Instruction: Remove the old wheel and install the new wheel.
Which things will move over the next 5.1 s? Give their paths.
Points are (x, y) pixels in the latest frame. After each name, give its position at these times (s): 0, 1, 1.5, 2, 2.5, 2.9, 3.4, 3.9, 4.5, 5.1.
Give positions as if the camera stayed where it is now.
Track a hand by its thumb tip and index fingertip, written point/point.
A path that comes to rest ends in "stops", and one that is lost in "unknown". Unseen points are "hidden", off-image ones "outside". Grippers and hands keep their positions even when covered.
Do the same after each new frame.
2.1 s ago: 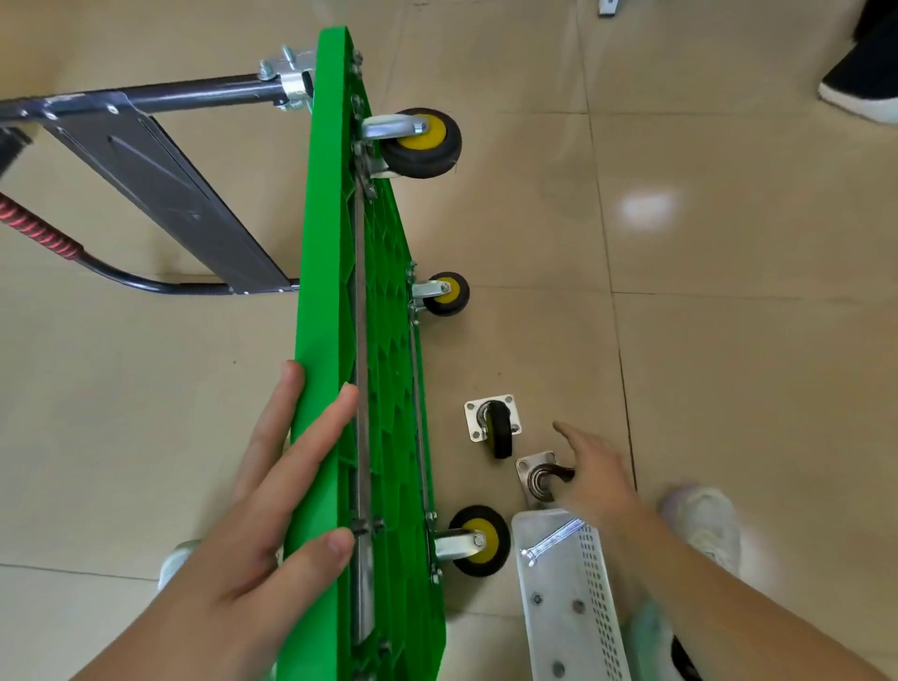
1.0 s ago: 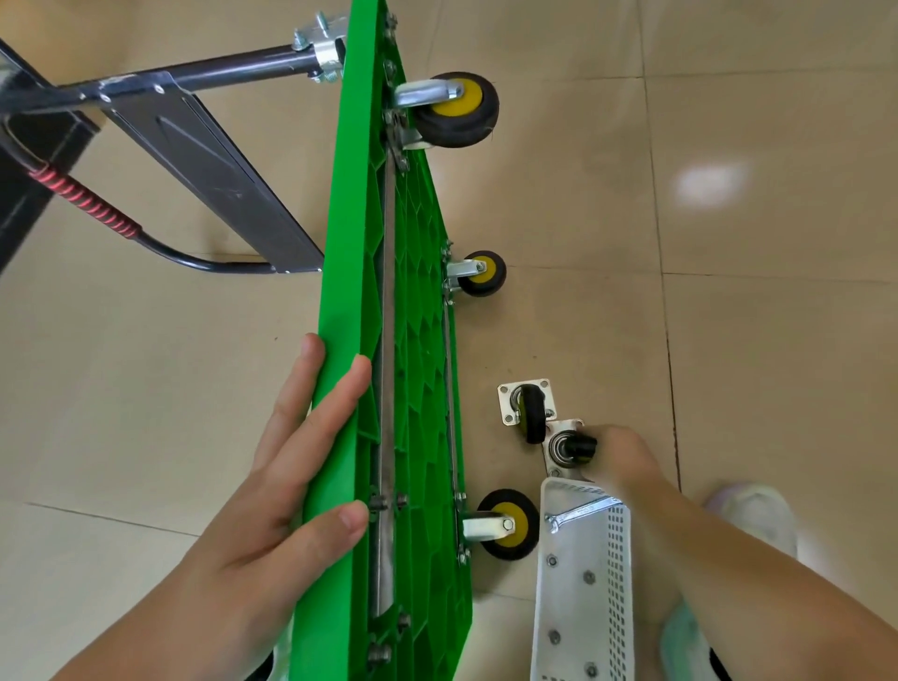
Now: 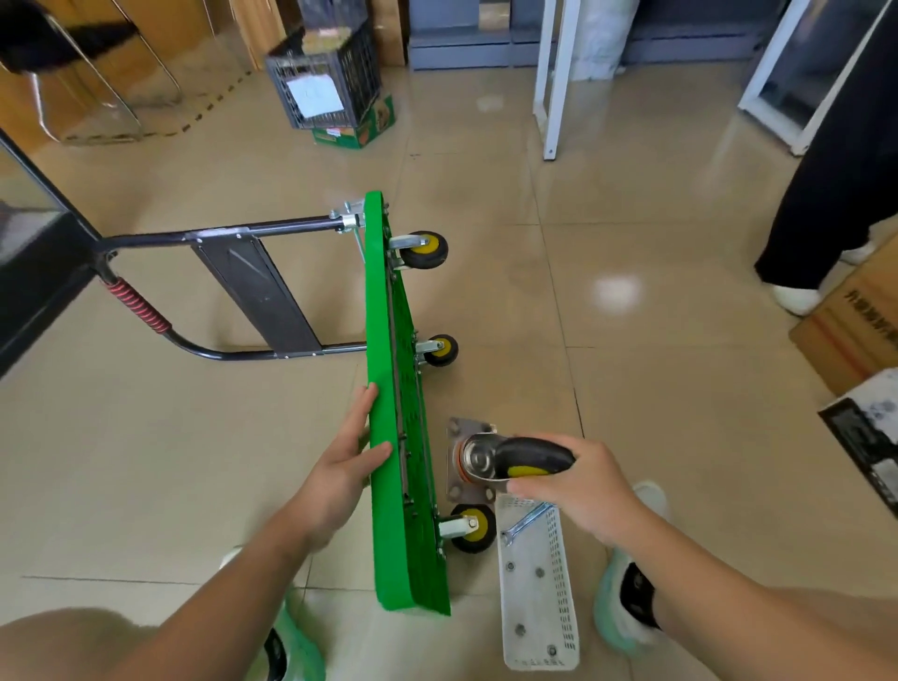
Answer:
swivel caster wheel with orange ring: (508, 458) (465, 465) (463, 466) (462, 468) (462, 471) (450, 482) (449, 486) (445, 488) (447, 486) (451, 482)
left hand: (394, 443)/(380, 384) (396, 449)/(388, 390) (418, 474)/(413, 400) (423, 522)/(416, 405) (422, 518)/(419, 402) (425, 516)/(419, 397) (426, 518)/(423, 398) (424, 514)/(422, 397) (421, 509)/(422, 407) (423, 505)/(426, 406)
right hand: (511, 496)/(512, 446) (474, 494)/(468, 452) (472, 488)/(463, 448) (472, 487)/(462, 444) (471, 494)/(462, 440) (463, 496)/(445, 441) (460, 504)/(446, 449) (458, 501)/(442, 447) (458, 500)/(443, 447) (470, 501)/(460, 427)

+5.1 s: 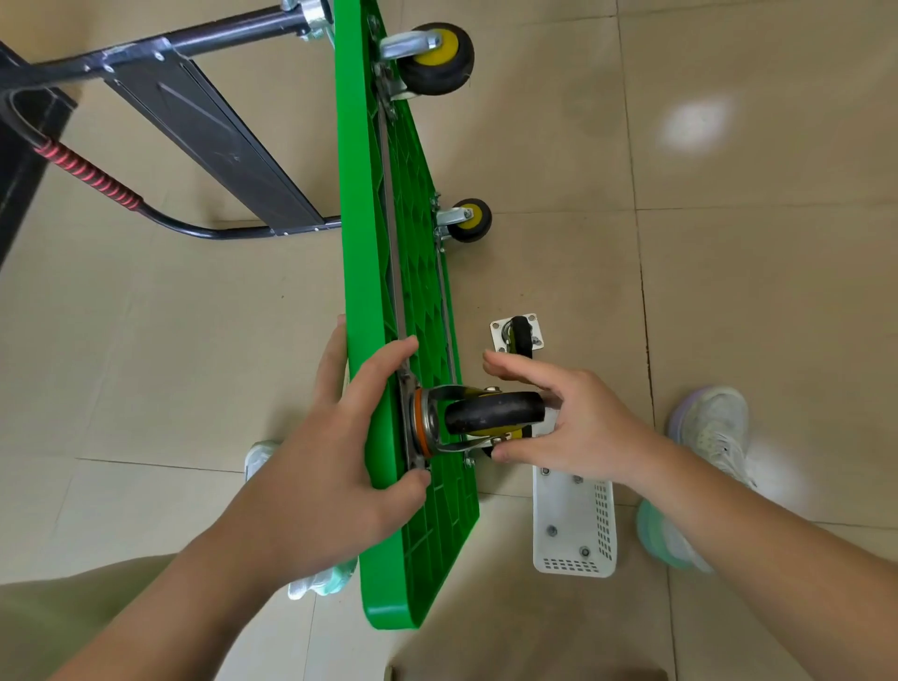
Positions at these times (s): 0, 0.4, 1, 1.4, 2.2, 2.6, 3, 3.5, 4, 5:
small metal nut: (544, 470) (544, 470) (545, 470) (557, 466) (405, 373) stops
left hand: (427, 480)/(427, 341) (440, 480)/(417, 332) (409, 472)/(374, 330) (415, 479)/(376, 329) (421, 477)/(375, 325) (414, 480)/(373, 320) (415, 487)/(368, 327) (413, 492)/(369, 327) (415, 486)/(368, 330) (415, 482)/(365, 324)
right hand: (497, 456)/(485, 352) (567, 471)/(558, 419) (547, 476)/(541, 472) (550, 463)/(550, 466) (405, 386)/(405, 361) (407, 392)/(406, 363) (407, 367)/(406, 375) (421, 339)/(430, 379) (408, 375)/(403, 370) (412, 374)/(418, 372)

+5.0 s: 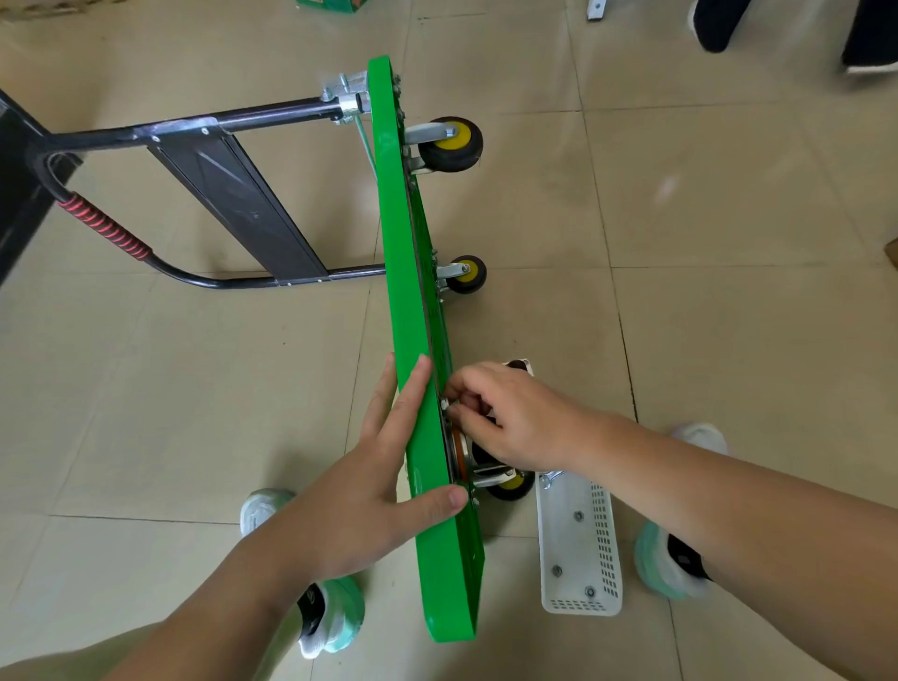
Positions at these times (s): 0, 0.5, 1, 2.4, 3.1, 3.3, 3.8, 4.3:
small metal nut: (579, 517) (579, 517) (579, 517) (578, 514) (567, 512) (562, 500) (535, 520) (502, 504)
right hand: (450, 405)/(453, 404) (438, 392)/(456, 410) (444, 408)/(456, 406) (583, 521)/(583, 510) (571, 518)/(571, 522) (564, 503)/(562, 495) (529, 531)/(532, 510) (497, 513)/(492, 488)

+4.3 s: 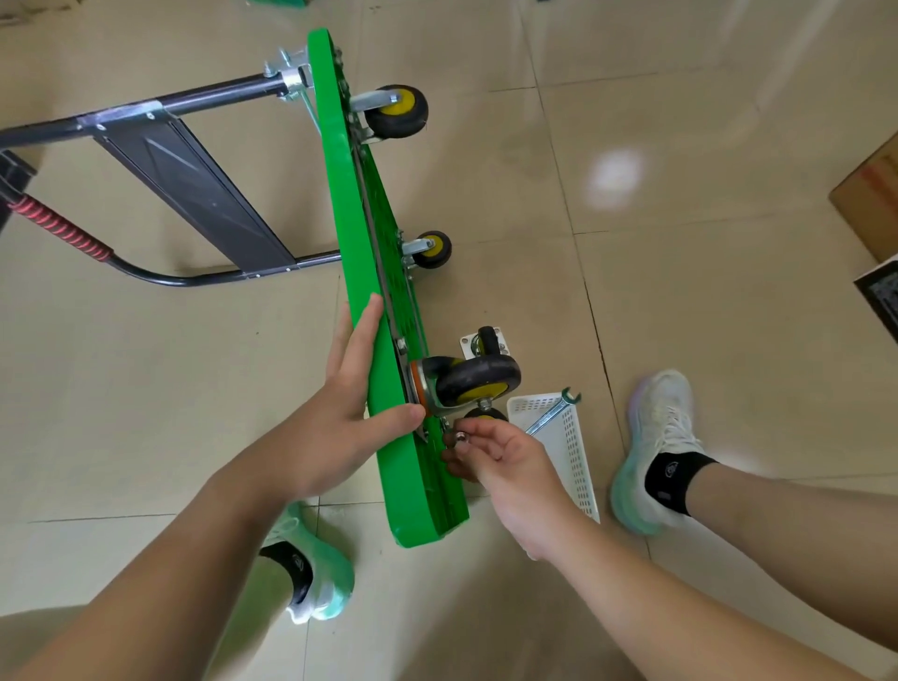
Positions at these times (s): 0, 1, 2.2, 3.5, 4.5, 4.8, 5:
small metal nut: (460, 437) (428, 431) stops
right hand: (459, 449)/(453, 427) (434, 437)/(428, 421) (431, 426)/(428, 433) (434, 435)/(427, 429) (430, 429)/(424, 433) (428, 432)/(424, 427) (429, 426)/(423, 439)

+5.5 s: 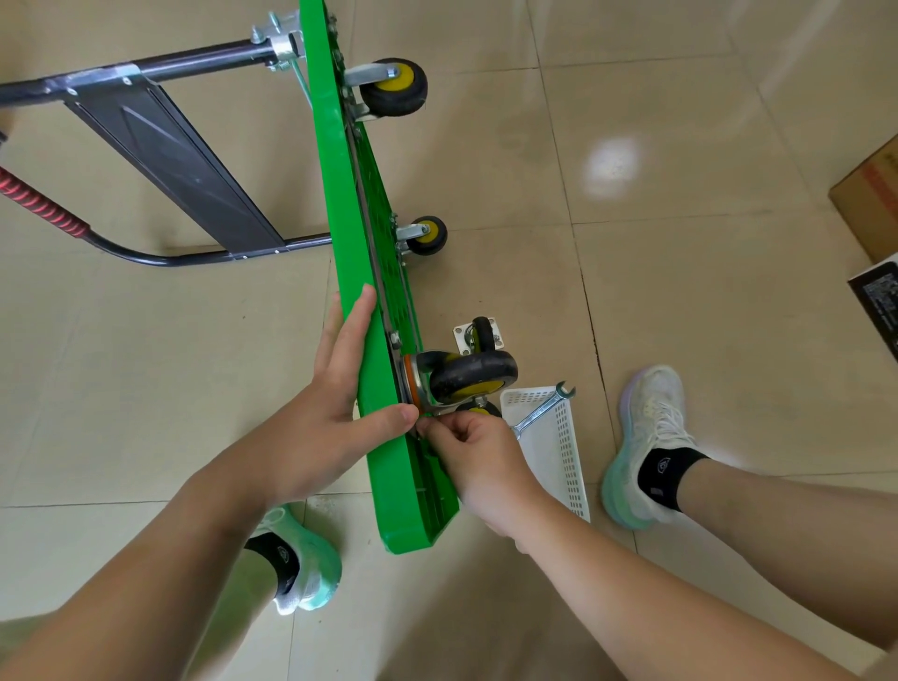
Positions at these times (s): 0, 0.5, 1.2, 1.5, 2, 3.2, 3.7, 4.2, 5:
right hand: (419, 416)/(415, 440) (418, 424)/(418, 431) (415, 423)/(412, 430) (414, 420)/(411, 430) (416, 419)/(414, 432) (392, 332)/(395, 343) (394, 337)/(395, 329) (390, 332)/(400, 345) (554, 435)/(547, 441)

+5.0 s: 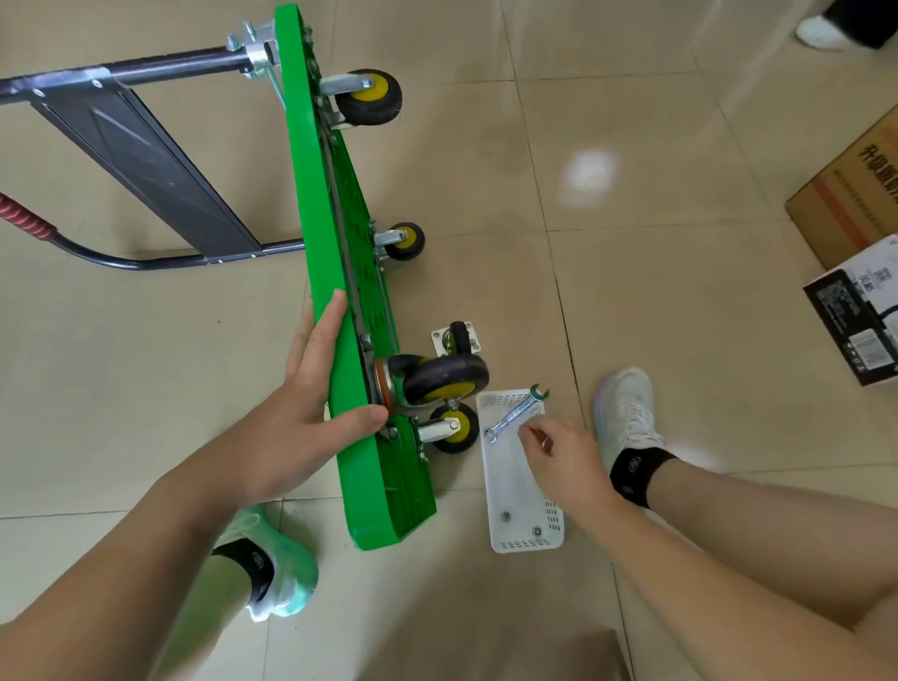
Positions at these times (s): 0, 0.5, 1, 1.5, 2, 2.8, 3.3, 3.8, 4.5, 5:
small metal nut: (505, 515) (506, 503) (499, 481) (487, 443) (399, 439) (380, 420) (373, 418) (371, 409) stops
left hand: (388, 413)/(344, 282) (387, 405)/(341, 288) (344, 448)/(309, 333) (392, 405)/(342, 281) (367, 390)/(343, 288) (372, 392)/(344, 285) stops
right hand: (526, 433)/(520, 439) (510, 507)/(510, 503) (513, 504)/(509, 507) (479, 454)/(479, 446) (397, 444)/(403, 412) (386, 433)/(388, 402) (397, 420)/(387, 403) (390, 398)/(394, 417) (394, 421)/(392, 406) (388, 404)/(387, 435)

